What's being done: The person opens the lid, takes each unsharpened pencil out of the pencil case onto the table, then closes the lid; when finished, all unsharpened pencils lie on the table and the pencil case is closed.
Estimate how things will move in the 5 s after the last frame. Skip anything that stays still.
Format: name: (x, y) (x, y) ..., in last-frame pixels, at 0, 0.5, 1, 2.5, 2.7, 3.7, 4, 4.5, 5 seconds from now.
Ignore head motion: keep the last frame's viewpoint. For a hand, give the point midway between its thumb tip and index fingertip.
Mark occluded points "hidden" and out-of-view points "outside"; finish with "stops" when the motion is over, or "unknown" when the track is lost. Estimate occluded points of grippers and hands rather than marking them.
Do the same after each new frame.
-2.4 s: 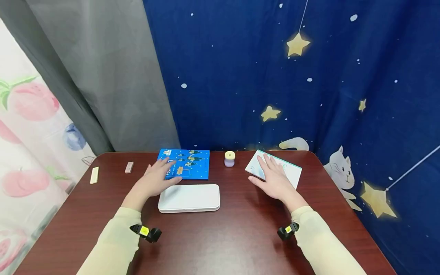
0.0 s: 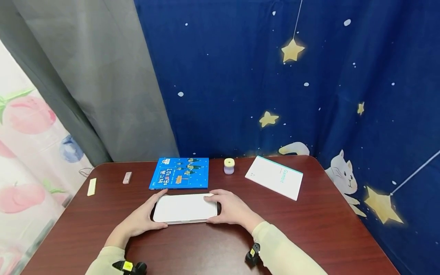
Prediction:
white pencil case: (186, 209) (183, 208) (185, 208) (188, 196) stops
dark blue pencil: hidden hidden hidden (188, 202) (188, 202) (187, 203) (186, 204) (188, 198) (223, 191)
right hand: (201, 210) (200, 205) (201, 197) (214, 184) (213, 182) (198, 203) (197, 204) (206, 196) (234, 190)

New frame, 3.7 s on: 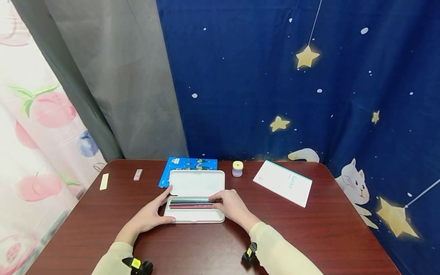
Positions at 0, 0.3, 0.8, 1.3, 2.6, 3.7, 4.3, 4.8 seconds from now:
dark blue pencil: (195, 202) (195, 203) (196, 198) (231, 192) (252, 194) stops
right hand: (206, 203) (205, 204) (214, 197) (243, 193) (260, 194) (228, 188) (208, 202) (207, 202)

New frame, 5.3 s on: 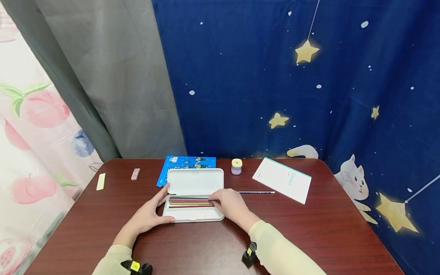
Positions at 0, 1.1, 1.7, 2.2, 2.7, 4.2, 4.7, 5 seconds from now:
dark green pencil: (195, 199) (194, 197) (226, 192) (249, 194) (251, 197) stops
right hand: (206, 201) (210, 195) (237, 192) (259, 195) (260, 198) (230, 190) (208, 200) (206, 201)

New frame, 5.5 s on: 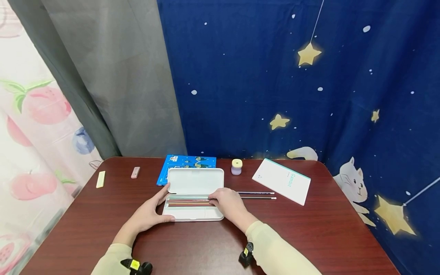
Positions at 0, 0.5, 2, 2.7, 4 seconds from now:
red pencil: (194, 201) (195, 199) (251, 203) stops
right hand: (205, 201) (211, 197) (263, 203) (258, 198) (204, 202)

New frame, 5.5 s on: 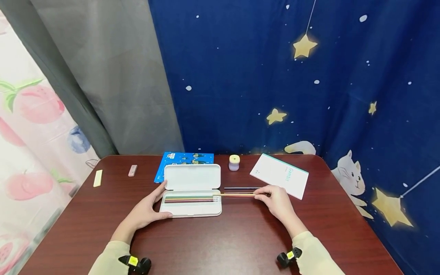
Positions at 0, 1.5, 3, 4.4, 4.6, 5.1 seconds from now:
yellow pencil: (238, 195) (249, 201) stops
teal pencil: (191, 197) (191, 197) (191, 197) (191, 192) (198, 190) (225, 195)
right hand: (250, 195) (261, 201) (210, 194) (208, 194) (214, 192) (239, 196)

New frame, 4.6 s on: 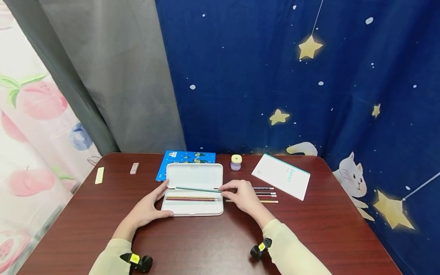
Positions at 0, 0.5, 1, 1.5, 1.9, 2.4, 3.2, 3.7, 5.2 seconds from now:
teal pencil: (201, 189) (228, 195) (251, 203) (252, 206) stops
yellow pencil: (192, 197) (192, 197) (192, 197) (192, 197) (192, 197) (192, 197) (192, 197) (193, 197) (226, 195)
right hand: (216, 192) (241, 196) (263, 203) (263, 207) (263, 207) (250, 191) (207, 195) (204, 196) (239, 197)

